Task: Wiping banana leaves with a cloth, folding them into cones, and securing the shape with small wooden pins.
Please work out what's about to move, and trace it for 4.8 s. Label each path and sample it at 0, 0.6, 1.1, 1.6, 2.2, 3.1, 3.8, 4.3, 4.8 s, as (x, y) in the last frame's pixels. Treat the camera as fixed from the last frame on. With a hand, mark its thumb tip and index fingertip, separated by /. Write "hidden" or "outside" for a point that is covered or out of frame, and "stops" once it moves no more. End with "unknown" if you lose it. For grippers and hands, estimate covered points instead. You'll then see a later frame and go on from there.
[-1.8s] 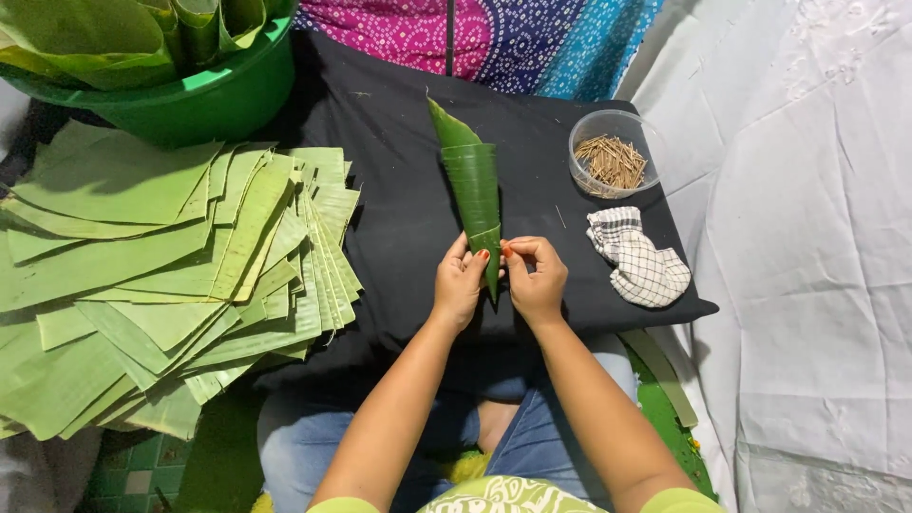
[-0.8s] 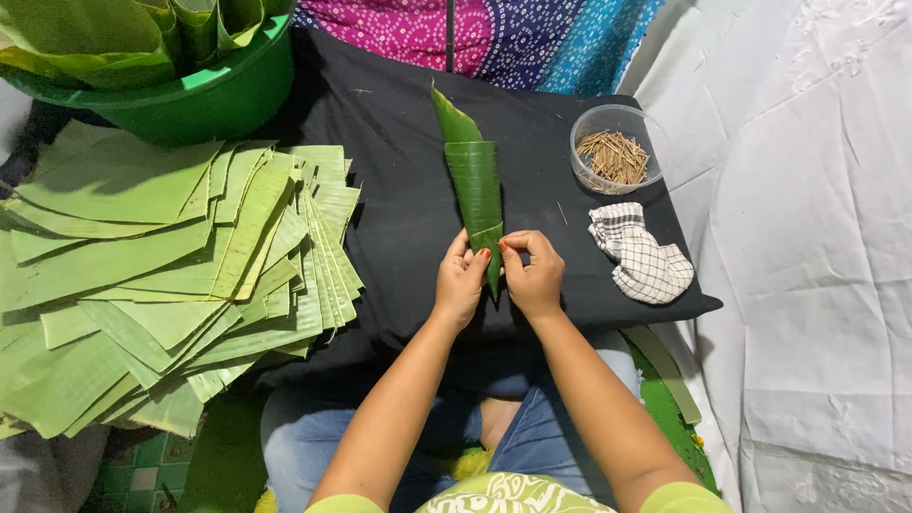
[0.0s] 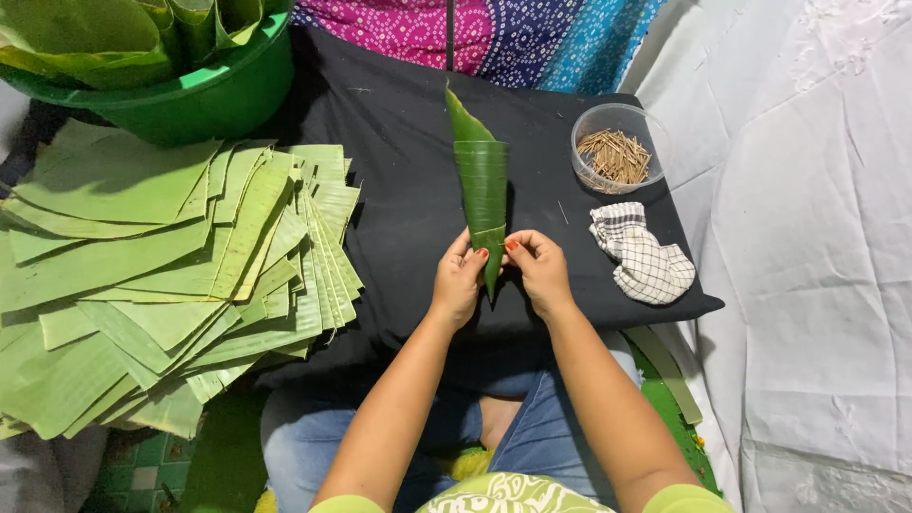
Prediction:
banana leaf cone: (483, 185) (493, 190) (491, 190) (489, 188) (487, 186) (488, 187) (458, 179) stops
left hand: (485, 250)/(475, 223) (483, 251)/(479, 225) (486, 253)/(480, 226) (484, 252)/(480, 226) (482, 250)/(476, 222) (483, 252)/(478, 222) (466, 262)/(470, 231) (494, 257)/(476, 240) (493, 264)/(477, 245)
right hand: (509, 241)/(506, 243) (504, 243)/(506, 247) (500, 244)/(502, 248) (497, 244)/(499, 247) (502, 245)/(502, 244) (520, 232)/(521, 231) (574, 217)/(575, 220) (566, 214)/(570, 220) (613, 168)/(613, 165)

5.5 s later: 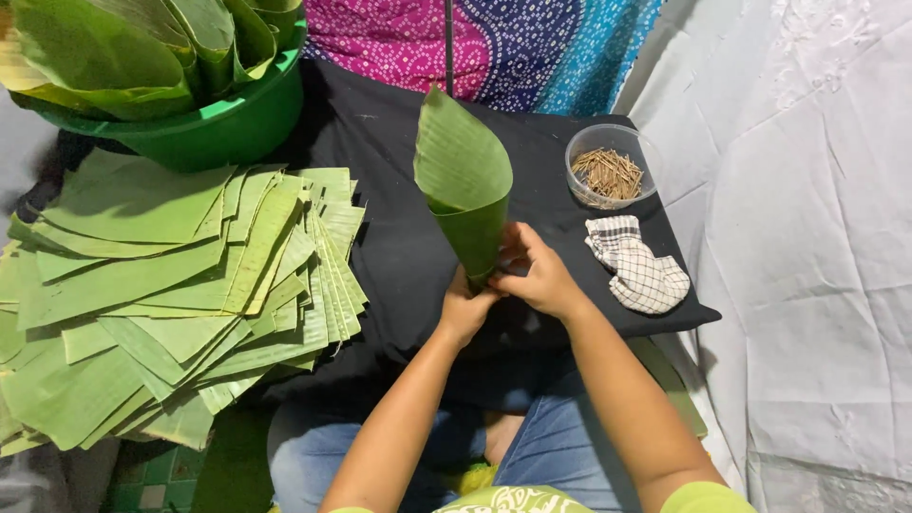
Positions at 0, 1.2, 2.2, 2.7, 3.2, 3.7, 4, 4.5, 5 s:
banana leaf cone: (469, 207) (480, 271) (524, 194) (480, 121) (335, 31) outside (233, 2) (183, 11) (218, 44)
left hand: (497, 286)/(491, 263) (487, 281)/(487, 259) (512, 280)/(499, 266) (441, 255)/(431, 227) (238, 147)/(247, 139) (163, 99)/(130, 43) (143, 80)/(144, 79) (146, 98)/(153, 94) (149, 102)/(150, 103)
right hand: (486, 282)/(492, 237) (485, 292)/(494, 258) (460, 256)/(501, 207) (430, 168)/(459, 120) (299, 90)/(328, 49) (273, 64)/(305, 13) (226, 77)/(250, 28) (194, 80)/(174, 27) (250, 111)/(247, 93)

